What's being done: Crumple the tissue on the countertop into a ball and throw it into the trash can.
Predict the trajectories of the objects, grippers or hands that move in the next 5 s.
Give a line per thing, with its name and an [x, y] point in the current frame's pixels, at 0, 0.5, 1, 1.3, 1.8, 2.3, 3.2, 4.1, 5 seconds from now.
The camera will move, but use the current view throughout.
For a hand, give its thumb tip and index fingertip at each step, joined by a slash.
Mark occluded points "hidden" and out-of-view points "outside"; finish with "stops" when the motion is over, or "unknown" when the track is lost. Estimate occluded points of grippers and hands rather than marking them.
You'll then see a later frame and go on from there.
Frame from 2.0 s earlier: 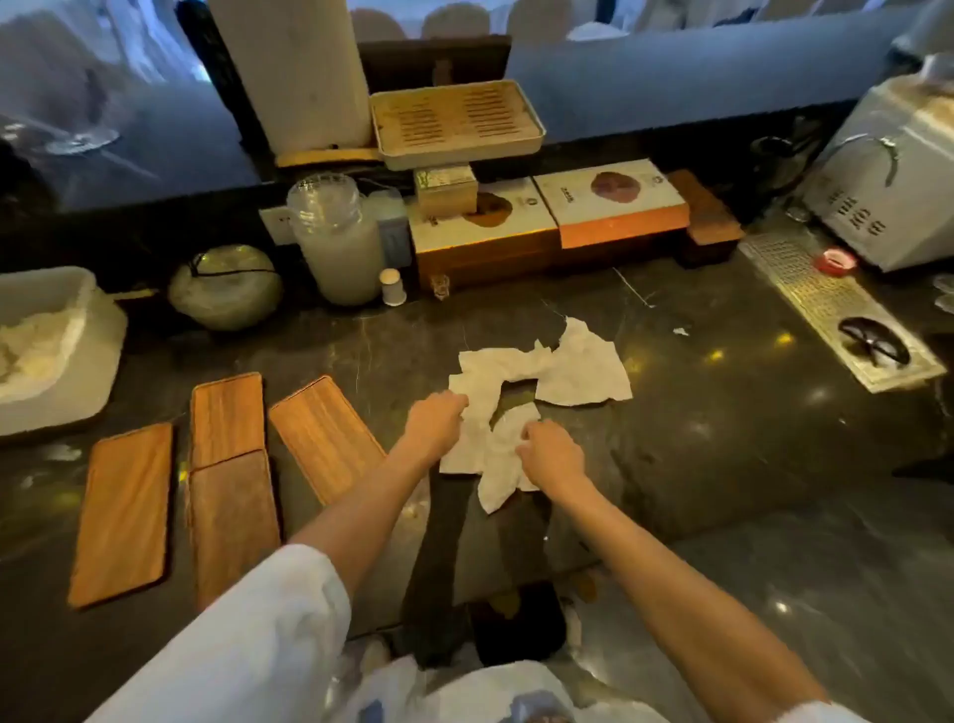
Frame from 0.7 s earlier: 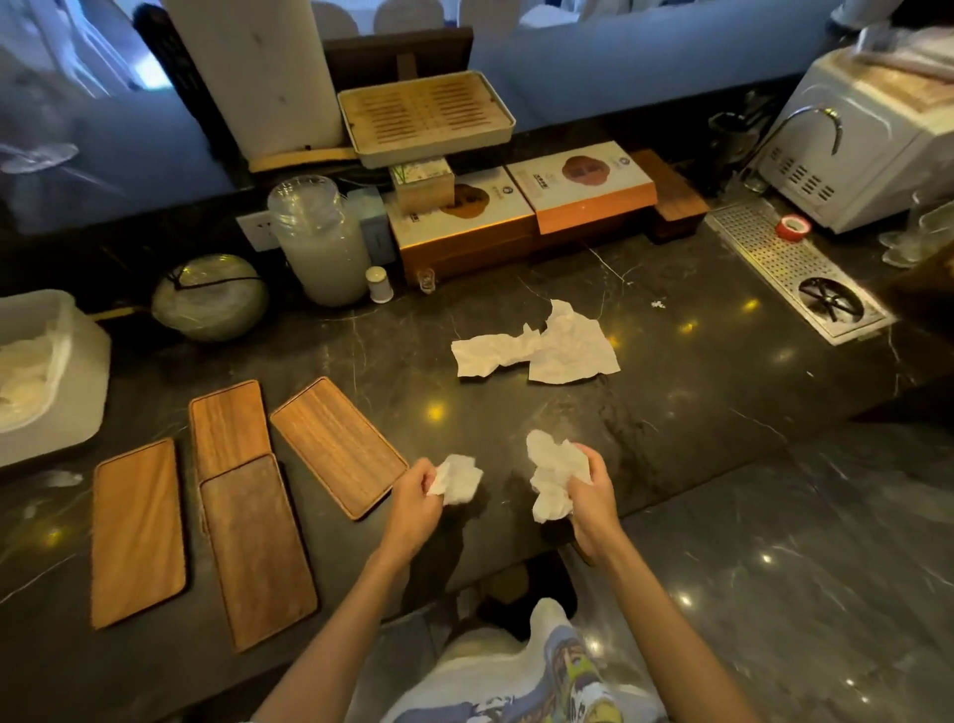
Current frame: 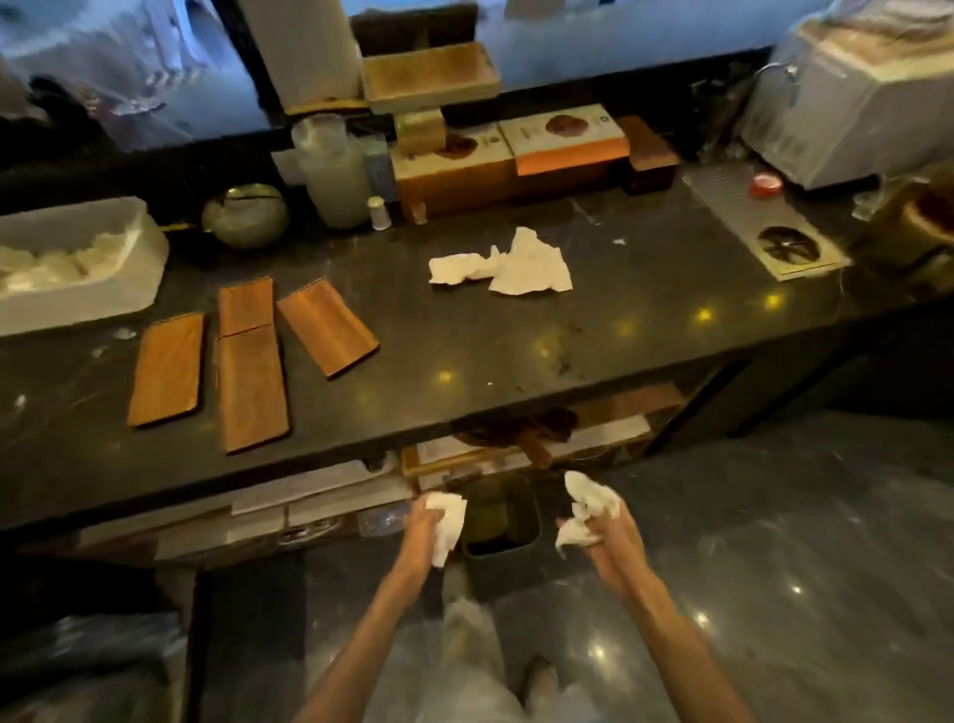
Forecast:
small white tissue: [446, 525] [477, 524] [482, 528] [488, 526] stops
white tissue: [586, 507] [584, 555] [545, 538] [523, 524] [504, 514] stops
left hand: [437, 513]/[439, 500] [469, 521]/[471, 499] [482, 530]/[483, 518] [491, 519]/[498, 516] [484, 520]/[485, 516] [502, 508]/[503, 506] [467, 342]/[468, 316] [475, 251]/[470, 248] [479, 277]/[472, 269]
right hand: [579, 495]/[573, 487] [574, 568]/[574, 543] [534, 536]/[535, 528] [524, 529]/[524, 521] [507, 523]/[510, 511] [549, 523]/[549, 507] [586, 348]/[587, 299] [553, 246]/[561, 226] [541, 250]/[535, 250]

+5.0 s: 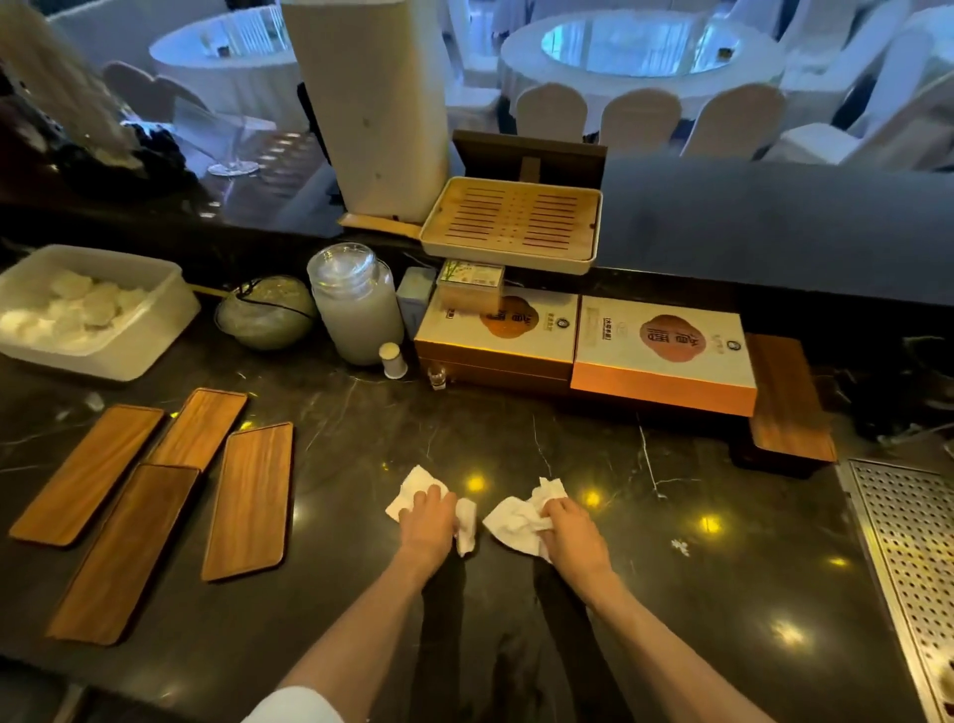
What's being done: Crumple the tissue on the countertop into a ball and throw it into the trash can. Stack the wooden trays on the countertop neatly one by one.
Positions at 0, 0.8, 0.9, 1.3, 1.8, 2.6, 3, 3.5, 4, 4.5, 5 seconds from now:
narrow white tissue: [428, 501] [183, 707] outside outside outside outside outside outside outside stops
large white tissue: [525, 519] [361, 659] outside outside outside outside outside outside stops
left hand: [447, 523]/[451, 500] outside outside outside outside outside outside outside outside outside outside
right hand: [548, 523]/[544, 512] [360, 704]/[342, 646] outside/[284, 716] outside outside outside outside outside outside outside outside

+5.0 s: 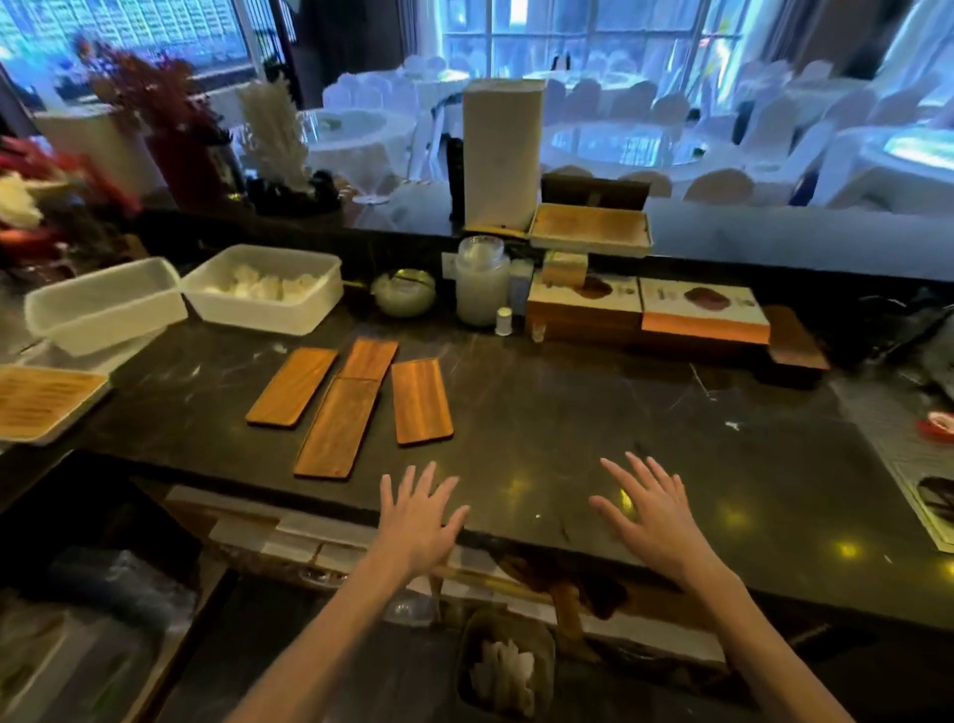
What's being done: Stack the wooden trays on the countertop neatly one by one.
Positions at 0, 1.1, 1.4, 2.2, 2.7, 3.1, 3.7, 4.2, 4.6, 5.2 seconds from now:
reddish wooden tray: [422, 400] [422, 400] [421, 398] [445, 406] [550, 416] [571, 409] [570, 398] [568, 385] stops
left hand: [462, 504]/[454, 475] [397, 368]/[396, 371] [398, 346]/[400, 349] [411, 361]/[417, 362] [494, 399]/[492, 387] [519, 395]/[518, 392] [535, 399]/[538, 383] [544, 418]/[543, 394] [544, 417]/[543, 391] [487, 394]/[483, 402]
right hand: [599, 500]/[603, 458] [458, 402]/[474, 396] [439, 411]/[469, 415] [470, 423]/[484, 416] [608, 419]/[611, 416] [628, 406]/[629, 402] [615, 423]/[618, 401] [593, 431]/[600, 408] [592, 430]/[598, 406] [546, 405]/[545, 406]

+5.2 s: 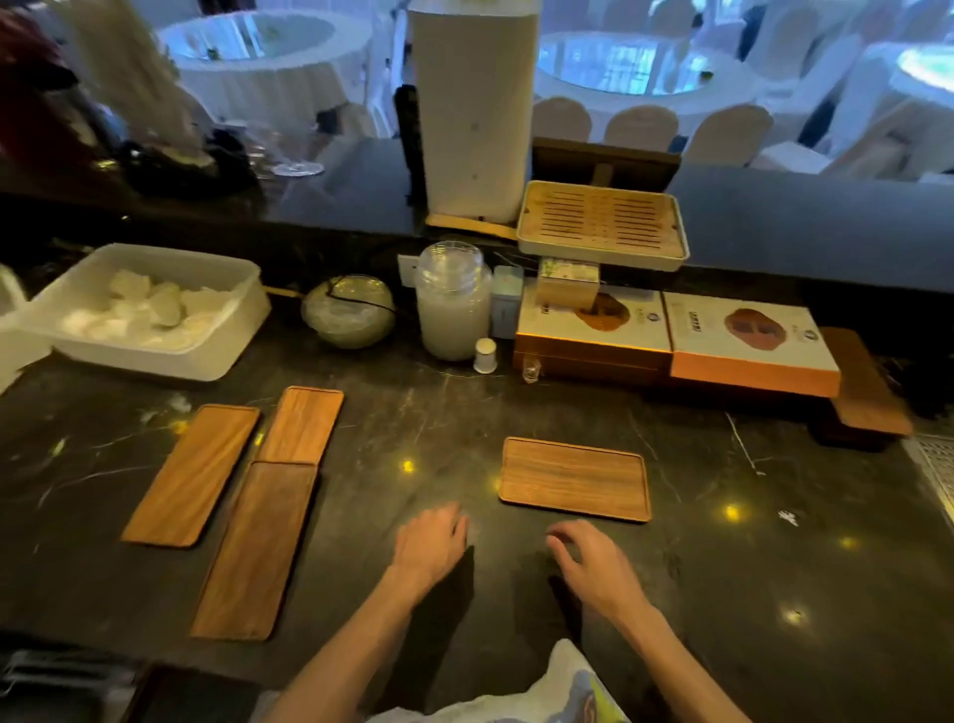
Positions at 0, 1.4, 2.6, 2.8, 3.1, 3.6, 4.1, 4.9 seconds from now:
dark wooden tray: [256, 549] [334, 536] [575, 485] [573, 473] stops
left hand: [464, 515]/[459, 516] [276, 532]/[284, 530] [506, 484]/[506, 469] [506, 470]/[509, 460] [507, 468]/[509, 464] [509, 471]/[511, 462] [510, 468]/[509, 455] [510, 472]/[514, 454]
right hand: [550, 540]/[547, 530] [344, 558]/[357, 553] [641, 519]/[649, 507] [643, 501]/[646, 488] [641, 501]/[642, 488] [642, 506]/[650, 492] [644, 509]/[649, 490] [648, 495]/[649, 479]

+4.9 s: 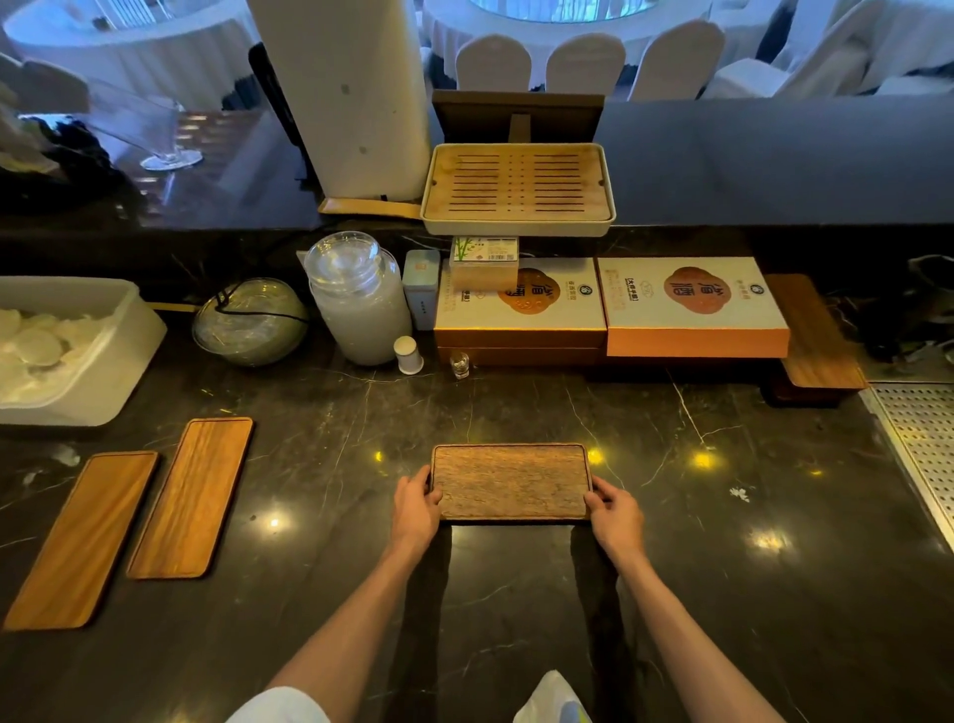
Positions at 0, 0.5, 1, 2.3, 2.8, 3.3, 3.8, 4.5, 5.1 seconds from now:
light streaked wooden tray: [191, 496] [191, 496] [191, 496] [194, 497] [240, 496] [392, 513] [492, 537] [513, 473] [510, 481]
left hand: [437, 489]/[441, 467] [438, 492]/[441, 468] [443, 474]/[417, 456] [130, 525]/[139, 520] [155, 511]/[178, 487] [295, 507]/[300, 486] [397, 539]/[397, 502] [455, 480]/[434, 449] [444, 481]/[440, 463]
right hand: [589, 493]/[590, 474] [592, 496]/[591, 477] [579, 491]/[588, 465] [212, 538]/[238, 528] [229, 497]/[238, 496] [422, 549]/[462, 510] [568, 589]/[583, 558] [581, 504]/[592, 468] [584, 496]/[595, 473]

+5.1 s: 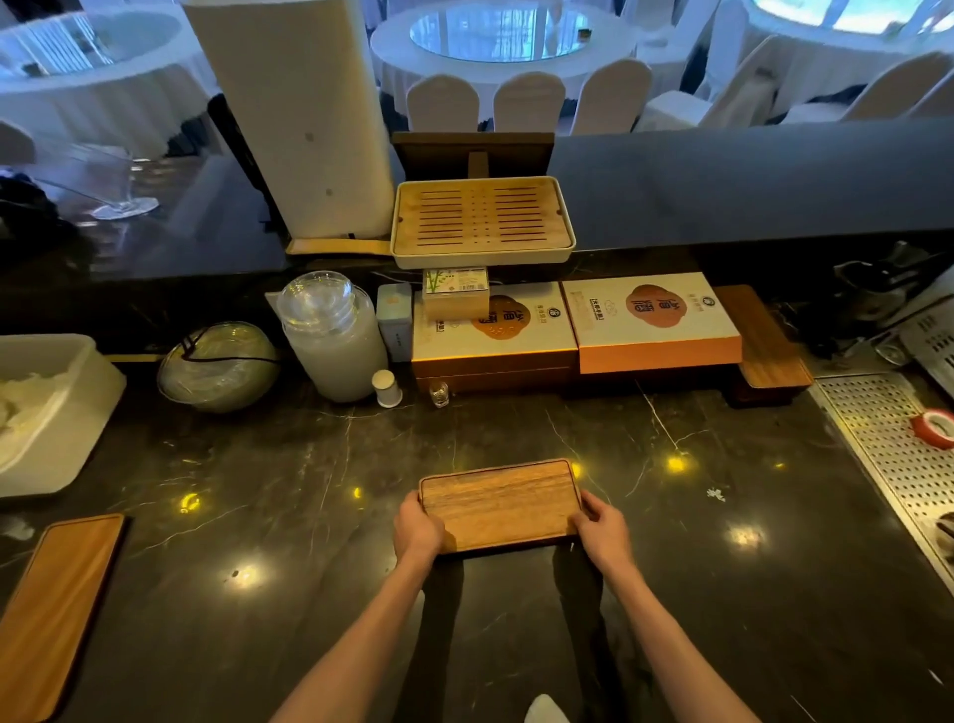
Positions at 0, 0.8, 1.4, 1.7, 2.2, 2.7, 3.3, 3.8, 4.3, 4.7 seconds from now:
light streaked wooden tray: [499, 505] [494, 581] [494, 592] [497, 594] [511, 592] [511, 592] [511, 592] [511, 592] [511, 592] hidden
golden wooden tray: [54, 617] [54, 617] [54, 617] [54, 617] [54, 617] [54, 617] [57, 619] [165, 582] [393, 609] [497, 602]
left hand: [435, 512]/[428, 495] [412, 585]/[406, 567] [418, 615]/[418, 597] [428, 624]/[425, 598] outside/[282, 692] outside outside outside/[28, 612] [289, 602]/[305, 596] [411, 625]/[398, 579]
right hand: [573, 513]/[580, 488] [561, 612]/[568, 566] [572, 624]/[574, 577] [569, 627]/[575, 577] [452, 693]/[438, 649] [131, 676]/[138, 648] [33, 689]/[36, 696] [162, 599]/[204, 573] [469, 630]/[478, 596] [584, 619]/[583, 587]

